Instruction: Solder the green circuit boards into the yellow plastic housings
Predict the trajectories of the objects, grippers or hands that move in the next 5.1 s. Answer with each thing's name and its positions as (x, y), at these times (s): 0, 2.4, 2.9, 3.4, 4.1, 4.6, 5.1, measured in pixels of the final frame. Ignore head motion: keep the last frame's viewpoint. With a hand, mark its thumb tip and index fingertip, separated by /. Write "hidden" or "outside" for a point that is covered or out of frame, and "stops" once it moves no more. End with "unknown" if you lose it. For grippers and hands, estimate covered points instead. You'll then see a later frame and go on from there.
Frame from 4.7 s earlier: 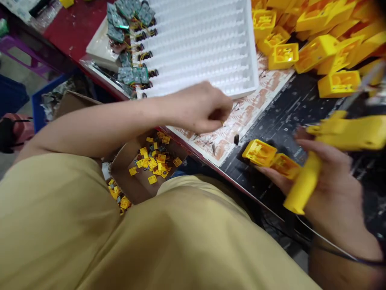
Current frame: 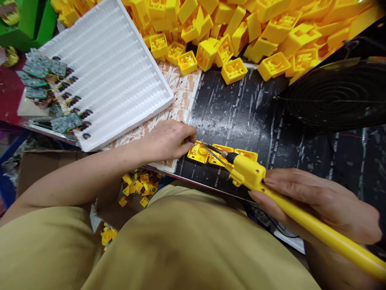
yellow soldering gun: (249, 172) (237, 129) (251, 159) (269, 196) (269, 193) (278, 165) (287, 139)
yellow plastic housing: (220, 155) (198, 151) (217, 154) (219, 157) stops
yellow plastic housing: (246, 155) (219, 153) (244, 160) stops
left hand: (189, 143)/(189, 144) (190, 151)/(194, 153) (203, 147)/(202, 150) (206, 155)/(202, 156) (207, 153)/(204, 154) (208, 154)/(208, 151) (213, 148)/(210, 149)
right hand: (253, 189)/(266, 191) (211, 164)/(215, 149) unknown

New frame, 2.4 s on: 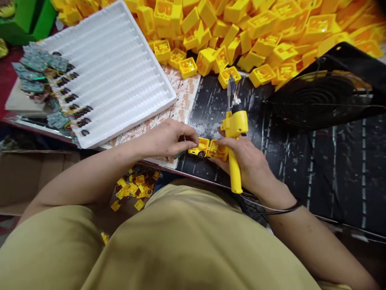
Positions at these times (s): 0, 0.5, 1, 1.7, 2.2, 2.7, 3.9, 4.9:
yellow soldering gun: (235, 126) (249, 152) (266, 183) (266, 179) (272, 155) (278, 133) hidden hidden
yellow plastic housing: (200, 147) (217, 150) (218, 153) (220, 153) (220, 153) (220, 154) (210, 149) (214, 150)
yellow plastic housing: (218, 150) (241, 155) (241, 155) (241, 155) (241, 155) (241, 156) (234, 159) (234, 159)
left hand: (193, 146)/(196, 148) (204, 143)/(202, 146) (206, 151)/(202, 152) (207, 149)/(205, 150) (209, 150)/(208, 148) (213, 143)/(210, 145) (205, 138)/(201, 141) (206, 138)/(198, 142)

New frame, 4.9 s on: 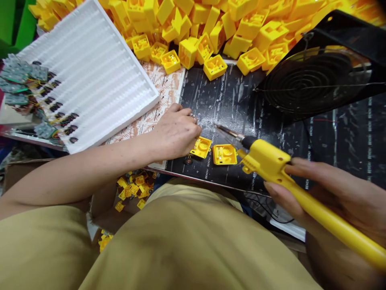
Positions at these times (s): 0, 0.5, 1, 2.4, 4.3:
yellow plastic housing: (224, 155) (224, 155) (220, 148) (219, 155) hidden
yellow plastic housing: hidden hidden hidden (195, 118) (194, 153)
left hand: (193, 136)/(186, 140) (195, 160)/(207, 139) (198, 109)/(201, 89) (197, 130)/(201, 108) (105, 123)/(111, 118)

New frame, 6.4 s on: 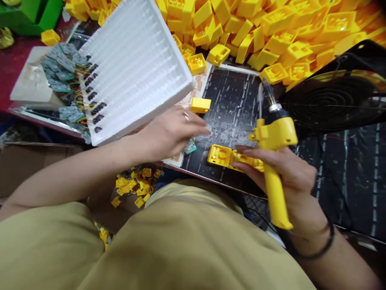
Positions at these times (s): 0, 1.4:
yellow soldering gun: (274, 135) (282, 191)
white foam tray: (131, 72) (146, 70)
yellow plastic housing: (258, 164) (276, 163)
yellow plastic housing: (240, 160) (251, 159)
green circuit board with wires: (190, 147) (192, 131)
left hand: (190, 139)/(201, 140) (210, 155)/(205, 157)
right hand: (235, 164)/(242, 153) (294, 206)/(303, 205)

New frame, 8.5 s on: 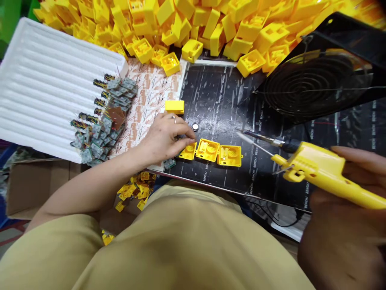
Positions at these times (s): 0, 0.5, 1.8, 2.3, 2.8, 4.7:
yellow soldering gun: (317, 168) (259, 185) (269, 178) (266, 176) (263, 174) (266, 138)
yellow plastic housing: (207, 150) (207, 150) (209, 150) (209, 150) (206, 150) (142, 183)
left hand: (192, 139)/(193, 142) (195, 149)/(193, 152) (197, 150)/(192, 150) (196, 151)/(191, 150) (196, 141)/(195, 143) (159, 179)/(166, 151)
right hand: outside/(343, 145) (263, 201)/(276, 202) (277, 192)/(287, 198) unknown

